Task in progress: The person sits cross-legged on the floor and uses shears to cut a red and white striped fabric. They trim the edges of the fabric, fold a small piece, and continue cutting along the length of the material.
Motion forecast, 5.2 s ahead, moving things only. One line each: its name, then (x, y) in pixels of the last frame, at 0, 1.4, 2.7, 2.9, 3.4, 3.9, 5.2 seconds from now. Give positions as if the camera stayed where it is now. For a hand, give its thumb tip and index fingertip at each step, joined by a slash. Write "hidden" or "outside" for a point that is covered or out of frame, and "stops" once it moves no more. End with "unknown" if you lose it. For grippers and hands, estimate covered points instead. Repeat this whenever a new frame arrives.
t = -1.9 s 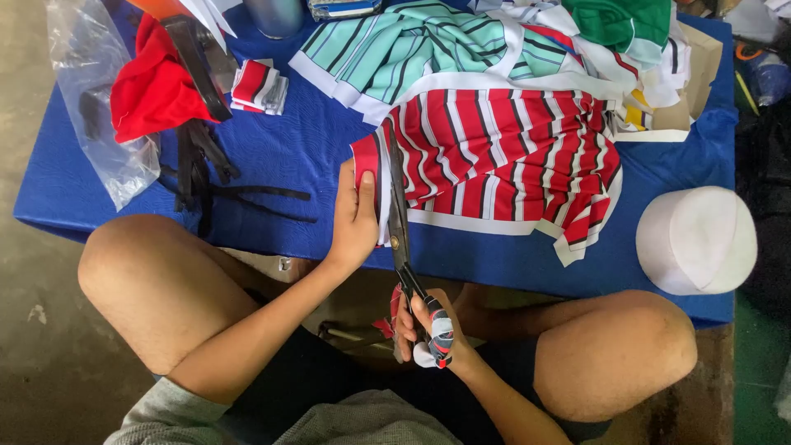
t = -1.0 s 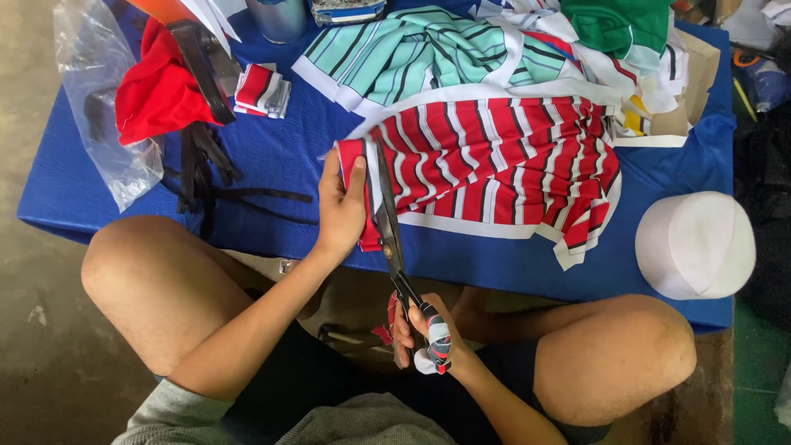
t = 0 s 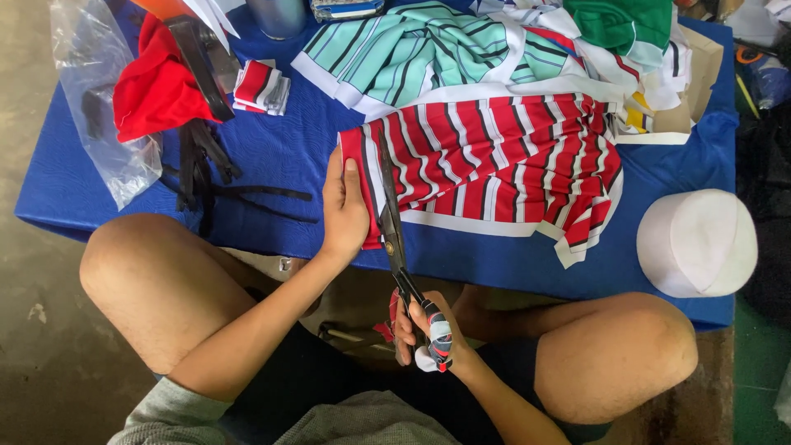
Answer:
left hand: (349, 161)/(358, 139) (364, 150)/(383, 155) (350, 166)/(363, 157) (350, 169)/(361, 158) (351, 172)/(361, 161) (353, 173)/(362, 160) (344, 162)/(360, 167)

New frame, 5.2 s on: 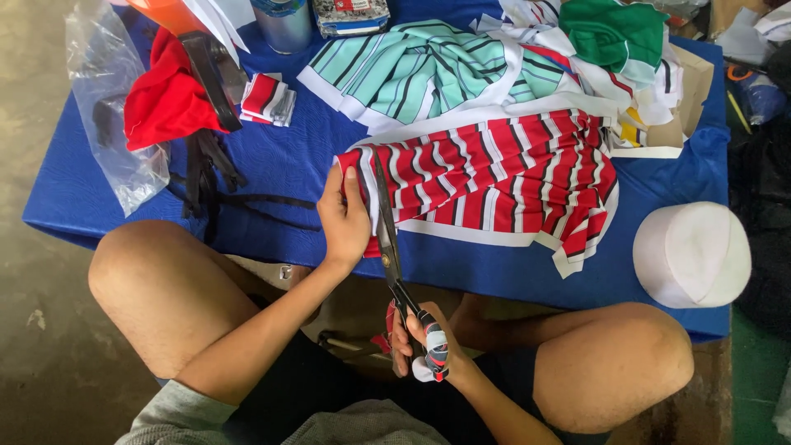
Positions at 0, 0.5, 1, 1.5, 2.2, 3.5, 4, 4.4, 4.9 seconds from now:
left hand: (348, 172)/(363, 177) (344, 172)/(364, 168) (341, 170)/(361, 163) (340, 168)/(362, 175) (355, 159)/(368, 163) (370, 174)/(369, 200) stops

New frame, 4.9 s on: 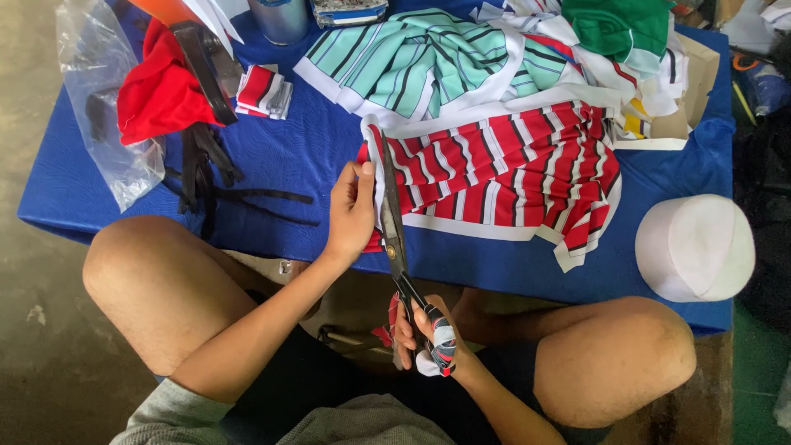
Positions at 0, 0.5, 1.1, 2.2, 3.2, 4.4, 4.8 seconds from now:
bunch of red and white fabric strips: (374, 198) (375, 196) (375, 196) (376, 197) (362, 187) stops
right hand: (416, 320)/(408, 333) (415, 313)/(410, 334) (410, 309)/(411, 333) (406, 307)/(410, 331) (407, 311)/(406, 334) (401, 305)/(405, 332) (396, 305)/(406, 333)

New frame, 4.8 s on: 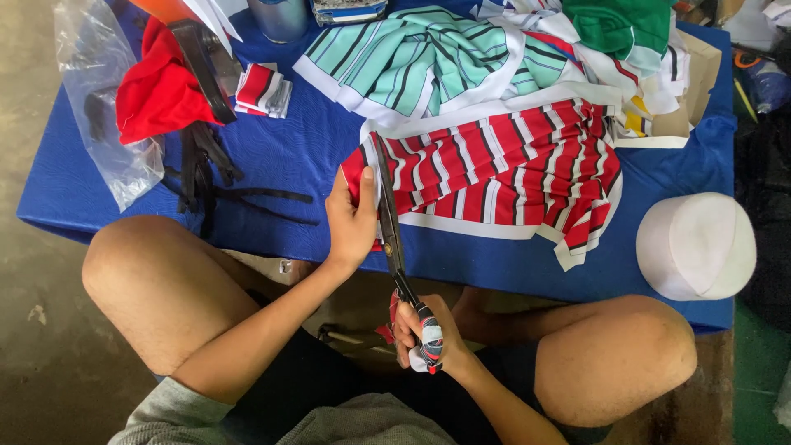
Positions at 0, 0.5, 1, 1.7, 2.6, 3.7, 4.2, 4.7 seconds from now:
left hand: (368, 173)/(374, 178) (375, 175)/(374, 196) (375, 176)/(385, 172) (362, 159)/(351, 192) (364, 167)/(374, 172) (368, 170)/(377, 175) (367, 169)/(376, 174) (360, 159)/(362, 176)

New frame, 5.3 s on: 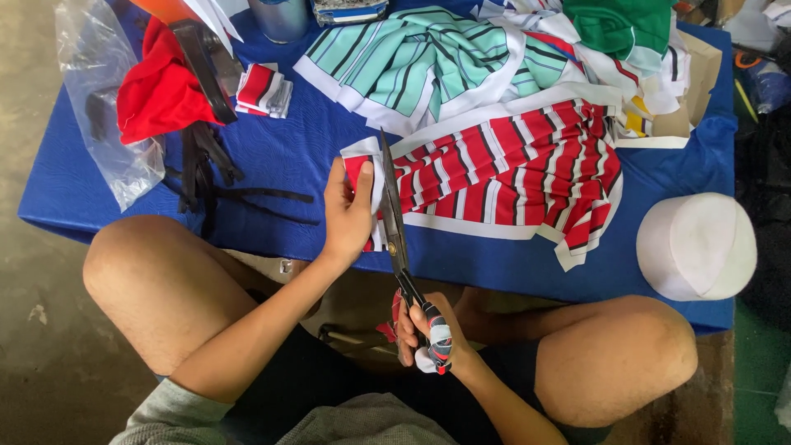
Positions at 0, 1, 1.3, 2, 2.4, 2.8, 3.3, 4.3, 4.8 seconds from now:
left hand: (366, 165)/(368, 176) (368, 169)/(368, 183) (371, 171)/(368, 189) (376, 175)/(375, 188) (372, 172)/(374, 183) (379, 171)/(371, 189) (381, 173)/(379, 185) stops

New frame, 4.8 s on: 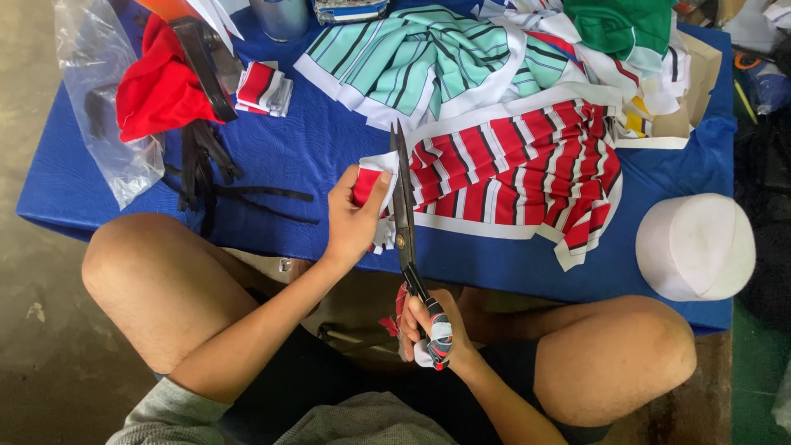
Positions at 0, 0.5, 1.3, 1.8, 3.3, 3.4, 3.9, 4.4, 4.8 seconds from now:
large black shears with cloth-wrapped handles: (407, 253) (425, 242) (538, 140) stops
bunch of red and white fabric strips: (376, 189) (363, 197) (367, 195) (396, 211) (417, 210) (420, 208) (411, 212) (409, 212) (406, 208)
left hand: (387, 175)/(383, 189) (360, 155)/(364, 160) (365, 154)/(372, 154) (416, 208)/(407, 183) (422, 214)/(422, 216) (419, 216)/(419, 216) (416, 205)/(407, 183) (413, 200)/(402, 173) (418, 212)/(420, 204)
right hand: (408, 298)/(410, 329) (419, 284)/(420, 310) (508, 169)/(521, 184) (425, 227)/(426, 192) (438, 206)/(436, 204) (439, 204)/(436, 199) (429, 210)/(443, 187) (423, 214)/(421, 212) (434, 212)/(434, 206)

